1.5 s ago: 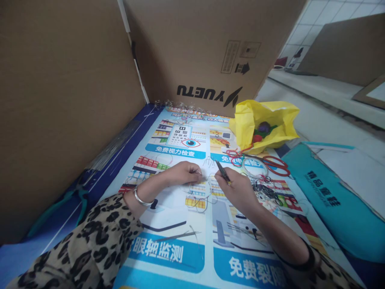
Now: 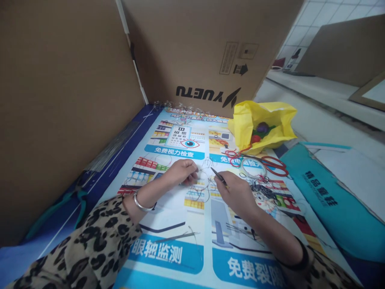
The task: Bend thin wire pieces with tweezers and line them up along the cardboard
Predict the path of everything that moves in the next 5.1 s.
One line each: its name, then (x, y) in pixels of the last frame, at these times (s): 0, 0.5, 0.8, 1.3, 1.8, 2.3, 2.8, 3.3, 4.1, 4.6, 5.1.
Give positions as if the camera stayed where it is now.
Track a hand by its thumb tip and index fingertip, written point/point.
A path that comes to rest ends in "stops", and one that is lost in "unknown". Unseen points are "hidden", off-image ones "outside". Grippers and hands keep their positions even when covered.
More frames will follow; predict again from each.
small pliers with dark jaws and yellow handles: (221, 178) (224, 176) (223, 177) (223, 178) (224, 177) (232, 175) (229, 172) stops
thin silver wire piece bent into loops: (205, 183) (206, 184) (205, 184) (206, 185) (207, 186) (209, 189) stops
left hand: (198, 168)/(197, 173) (199, 168)/(198, 174) (198, 167)/(198, 172) (198, 170)/(198, 173) (200, 169)/(200, 175) (201, 172)/(204, 179) stops
right hand: (217, 179)/(216, 178) (220, 177)/(219, 176) (219, 178)/(219, 176) (218, 178)/(218, 177) (219, 178)/(219, 176) (225, 175)/(225, 173) (219, 177)/(220, 179) stops

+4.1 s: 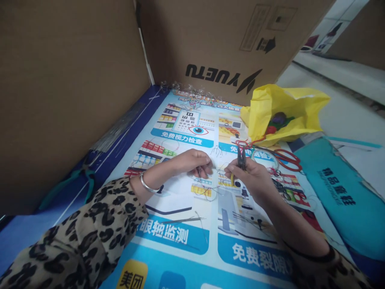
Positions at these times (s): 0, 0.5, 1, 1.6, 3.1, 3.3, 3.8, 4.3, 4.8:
left hand: (212, 160)/(212, 168) (212, 159)/(213, 168) (214, 159)/(213, 168) (214, 159)/(212, 168) (214, 159)/(212, 167) (214, 159)/(212, 167) (213, 158)/(212, 166) (214, 158)/(212, 165) (212, 171)/(210, 168)
right hand: (229, 167)/(230, 168) (229, 166)/(229, 167) (230, 166)/(231, 169) (229, 167)/(230, 168) (233, 166)/(232, 168) (233, 166)/(233, 168) (232, 164)/(233, 166) (231, 164)/(230, 167) (235, 161)/(235, 164)

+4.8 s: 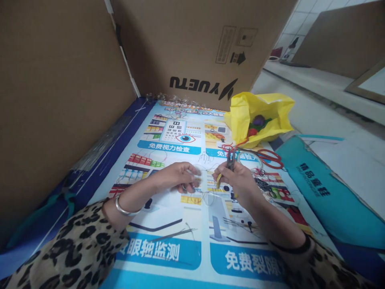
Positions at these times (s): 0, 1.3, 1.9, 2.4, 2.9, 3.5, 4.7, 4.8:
small pliers with dark jaws and yellow handles: (230, 166) (228, 168) (226, 169) (226, 169) (227, 168) (230, 168) (222, 175) (222, 175)
left hand: (199, 179)/(198, 175) (201, 174)/(197, 181) (200, 175)/(196, 180) (199, 177)/(199, 180) (201, 178)/(199, 182) (201, 179)/(198, 185) (203, 180)/(202, 186) (203, 181)/(202, 186)
right hand: (220, 166)/(221, 169) (218, 169)/(219, 172) (216, 170)/(216, 174) (215, 171)/(216, 174) (216, 171)/(217, 174) (218, 170)/(220, 172) (215, 175)/(213, 175) (215, 175)/(214, 175)

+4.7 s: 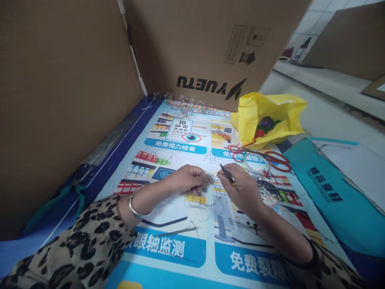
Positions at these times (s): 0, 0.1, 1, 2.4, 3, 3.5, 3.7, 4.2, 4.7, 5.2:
small pliers with dark jaws and yellow handles: (229, 175) (229, 175) (228, 173) (219, 176) stops
left hand: (210, 180)/(208, 185) (210, 180)/(207, 185) (213, 181)/(206, 187) (204, 173)/(205, 178) (204, 174)/(204, 178) (203, 174)/(203, 178) (204, 175)/(202, 178) (203, 174)/(202, 178) stops
right hand: (221, 175)/(220, 175) (222, 175)/(220, 175) (221, 173)/(221, 176) (229, 177)/(225, 176) (228, 178)/(224, 177) stops

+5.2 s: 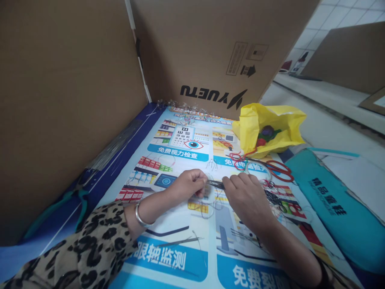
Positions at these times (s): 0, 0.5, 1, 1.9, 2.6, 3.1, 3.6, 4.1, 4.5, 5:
small pliers with dark jaws and yellow handles: (221, 185) (218, 178) (218, 175) (219, 178) (220, 178) (219, 177) stops
thin silver wire piece bent into loops: (208, 191) (206, 184) (205, 183) (207, 185) (207, 186) (206, 184) stops
left hand: (209, 181)/(206, 184) (206, 174)/(202, 176) (204, 172)/(201, 176) (207, 175)/(203, 179) (207, 175)/(203, 179) (204, 174)/(203, 177) stops
right hand: (228, 186)/(226, 186) (224, 178)/(222, 176) (225, 175)/(223, 175) (226, 178)/(223, 173) (226, 178)/(222, 174) (228, 180)/(224, 176) (226, 180)/(221, 174) (228, 180)/(224, 177) (228, 181)/(223, 179) (225, 180)/(222, 179)

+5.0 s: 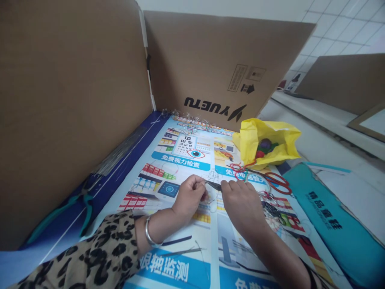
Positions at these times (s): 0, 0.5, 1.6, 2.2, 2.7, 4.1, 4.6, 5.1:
small pliers with dark jaws and yellow handles: (219, 187) (216, 186) (231, 184) (229, 184) (229, 186) (220, 193) (222, 190) (223, 189)
thin silver wire piece bent into loops: (208, 192) (206, 189) (209, 185) (211, 188) (209, 189) (204, 198) (207, 191) (207, 187)
left hand: (206, 184)/(205, 186) (204, 181)/(203, 184) (202, 180)/(201, 182) (205, 182)/(203, 185) (205, 181)/(202, 182) (199, 180)/(200, 183) (199, 181)/(201, 184) (197, 181)/(197, 184)
right hand: (228, 190)/(224, 189) (226, 190)/(221, 187) (237, 186)/(233, 184) (235, 186)/(233, 188) (234, 188)/(234, 191) (211, 201)/(217, 199) (216, 193)/(216, 197) (215, 189)/(216, 193)

